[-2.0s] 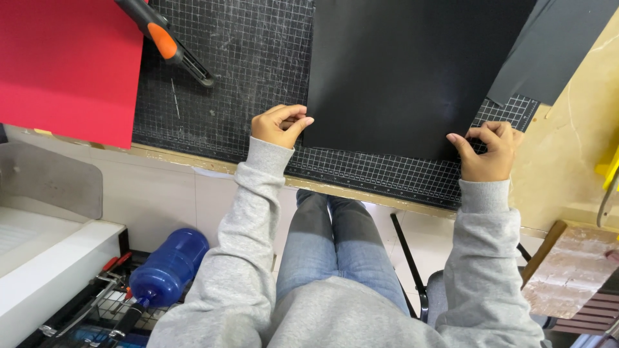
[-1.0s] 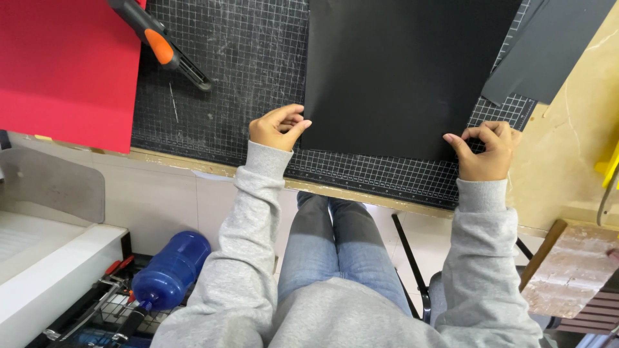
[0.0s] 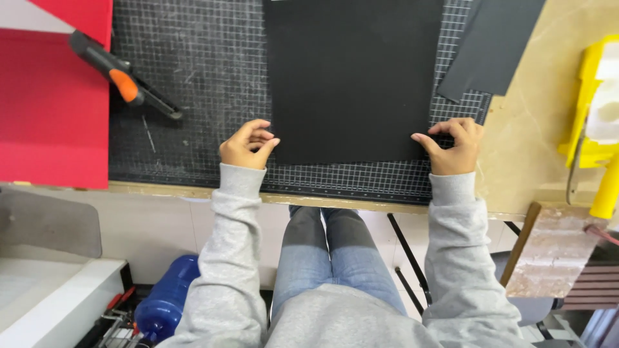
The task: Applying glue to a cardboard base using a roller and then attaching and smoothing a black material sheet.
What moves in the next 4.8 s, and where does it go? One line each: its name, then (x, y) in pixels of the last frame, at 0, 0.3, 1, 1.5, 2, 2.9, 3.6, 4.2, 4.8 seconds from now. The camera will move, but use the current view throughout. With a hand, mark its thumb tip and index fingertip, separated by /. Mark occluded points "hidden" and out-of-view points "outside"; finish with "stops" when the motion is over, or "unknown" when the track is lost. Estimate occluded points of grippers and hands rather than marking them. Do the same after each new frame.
black material sheet: (352, 77) (354, 81) (342, 91) (342, 92) (351, 99) (352, 97) (353, 96) (350, 102) (345, 103)
left hand: (278, 139)/(268, 123) (306, 116)/(277, 85) (264, 91)/(261, 88) (259, 86)/(254, 63) (248, 20)/outside outside (269, 16)/outside stops
right hand: (413, 134)/(432, 133) (452, 130)/(450, 133) (416, 106)/(422, 108) (428, 59)/(437, 59) (427, 55)/(435, 55) (428, 48)/(431, 54) (428, 48)/(429, 53) (430, 50)/(435, 55) (429, 51)/(433, 57)

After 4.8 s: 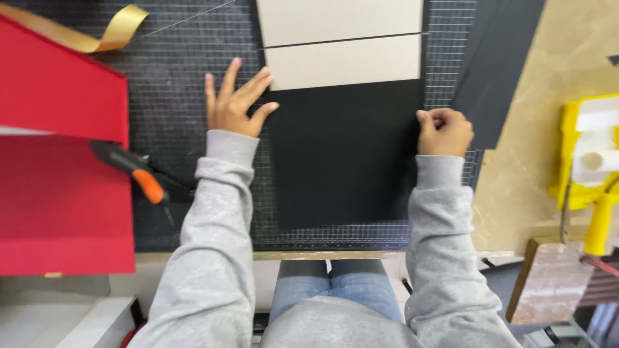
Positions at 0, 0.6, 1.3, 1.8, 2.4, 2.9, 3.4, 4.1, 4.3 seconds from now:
left hand: (277, 102)/(271, 78) (275, 103)/(270, 78) (277, 104)/(272, 80) (287, 124)/(272, 85) (308, 170)/(303, 143) (307, 228)/(285, 207) (270, 264)/(265, 269) (307, 263)/(295, 268) (313, 260)/(304, 264)
right hand: (422, 113)/(427, 117) (292, 167)/(287, 115) (304, 249)/(277, 207) (319, 220)/(319, 176) (302, 177)/(307, 138) (385, 196)/(407, 169) (401, 209)/(413, 197) (405, 220)/(415, 225) (406, 226)/(411, 225)

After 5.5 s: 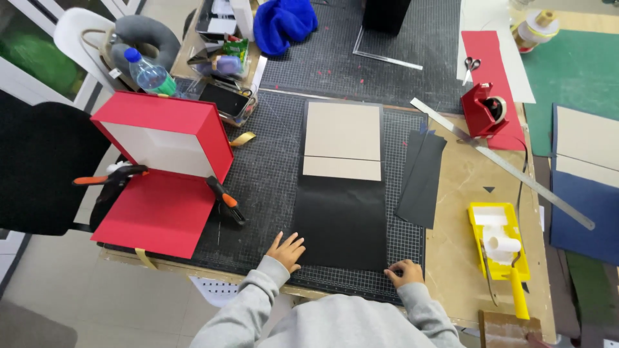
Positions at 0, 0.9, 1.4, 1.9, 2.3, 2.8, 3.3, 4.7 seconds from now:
black material sheet: (340, 221) (340, 221) (340, 221) (340, 221) (340, 221) (340, 221) (336, 216) (344, 200)
left hand: (300, 265)/(305, 246) (294, 262)/(298, 252) (300, 255)/(302, 253) (303, 256)/(308, 254) (304, 254)/(310, 255) (310, 252)/(316, 252) (315, 250)/(315, 251) (320, 182)/(319, 185)
right hand: (386, 270)/(389, 270) (377, 276)/(385, 266) (359, 270)/(357, 253) (336, 268)/(336, 244) (327, 265)/(328, 238) (325, 264)/(323, 239) (328, 265)/(331, 249) (375, 236)/(396, 222)

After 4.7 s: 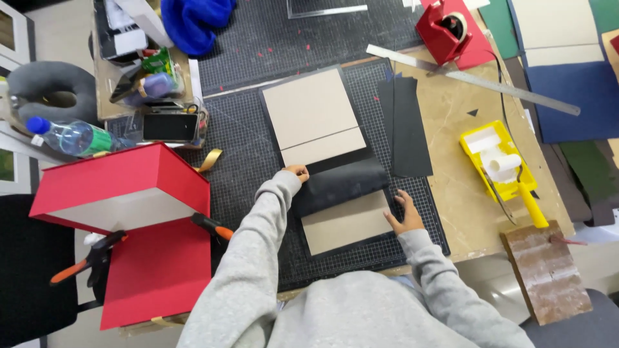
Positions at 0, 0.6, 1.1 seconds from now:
left hand: (308, 176)/(309, 178) (308, 182)/(308, 183) (304, 199)/(304, 192)
right hand: (384, 211)/(399, 188) (418, 202)/(428, 189) (406, 242)/(402, 236)

